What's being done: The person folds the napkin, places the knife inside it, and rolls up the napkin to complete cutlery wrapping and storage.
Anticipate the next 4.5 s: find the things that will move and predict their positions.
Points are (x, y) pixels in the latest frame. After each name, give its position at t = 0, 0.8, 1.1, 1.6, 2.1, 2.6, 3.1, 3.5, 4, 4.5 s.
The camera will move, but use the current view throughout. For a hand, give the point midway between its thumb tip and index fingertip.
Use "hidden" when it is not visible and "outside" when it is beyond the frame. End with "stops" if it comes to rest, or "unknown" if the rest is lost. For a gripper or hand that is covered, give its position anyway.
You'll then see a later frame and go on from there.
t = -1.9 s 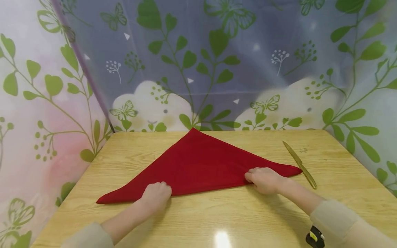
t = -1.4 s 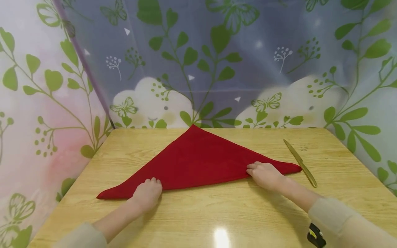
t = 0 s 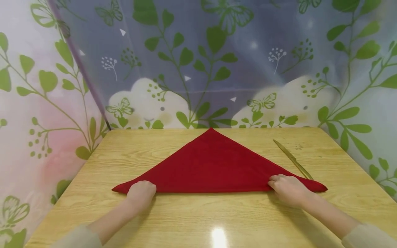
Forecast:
left hand: (152, 192) (136, 193) (134, 195) (127, 193) (126, 196) (126, 196) (139, 193) (142, 194) stops
right hand: (270, 185) (307, 188) (309, 190) (309, 190) (308, 191) (310, 191) (303, 194) (294, 171) (297, 168) (296, 169)

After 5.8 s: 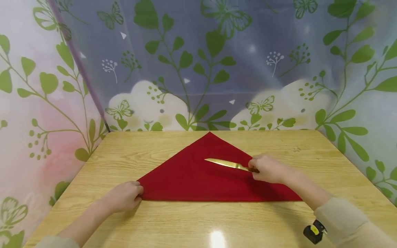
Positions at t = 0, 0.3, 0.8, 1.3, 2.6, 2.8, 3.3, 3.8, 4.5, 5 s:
gold table knife: (236, 166) (226, 176) (220, 188) (218, 192) (219, 192) stops
left hand: (142, 195) (142, 194) (142, 195) (142, 194) (128, 192) (124, 190) (121, 190) (123, 185) (139, 168) (174, 159)
right hand: (250, 171) (240, 178) (232, 187) (231, 190) (232, 190) (235, 189) (239, 187) (241, 185) (242, 184) (236, 177)

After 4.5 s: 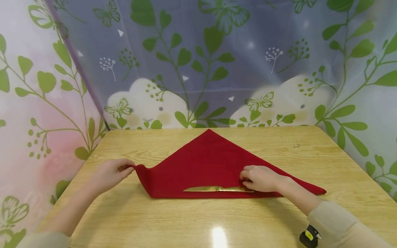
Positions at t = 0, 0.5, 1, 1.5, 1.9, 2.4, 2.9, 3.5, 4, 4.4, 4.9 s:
red cloth napkin: (212, 169) (214, 169) (215, 170) (214, 171) (217, 177) (216, 172) (220, 170) stops
left hand: (139, 166) (173, 156) (196, 156) (206, 163) (208, 164) (198, 178) (186, 188) (185, 193) (188, 195) stops
right hand: (242, 181) (235, 174) (228, 170) (220, 165) (211, 166) (219, 163) (238, 163) (251, 184) stops

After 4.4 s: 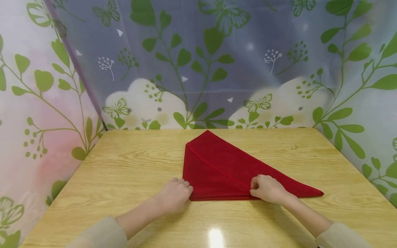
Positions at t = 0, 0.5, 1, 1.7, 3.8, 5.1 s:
left hand: (187, 193) (188, 193) (188, 194) (188, 195) (187, 195) (200, 184)

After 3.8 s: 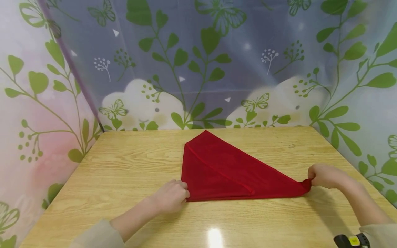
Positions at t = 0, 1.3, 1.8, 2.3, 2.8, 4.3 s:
red cloth napkin: (220, 172) (216, 170) (217, 173) (215, 175) (213, 170) (211, 169)
left hand: (186, 195) (199, 184) (213, 167) (208, 168) (194, 177) (200, 194)

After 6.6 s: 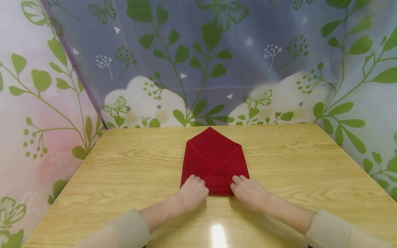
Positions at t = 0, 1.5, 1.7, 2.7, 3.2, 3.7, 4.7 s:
left hand: (198, 191) (196, 180) (196, 180) (199, 184) (198, 181) (199, 178) (197, 175)
right hand: (235, 189) (234, 178) (234, 178) (235, 174) (233, 180) (234, 180) (232, 176)

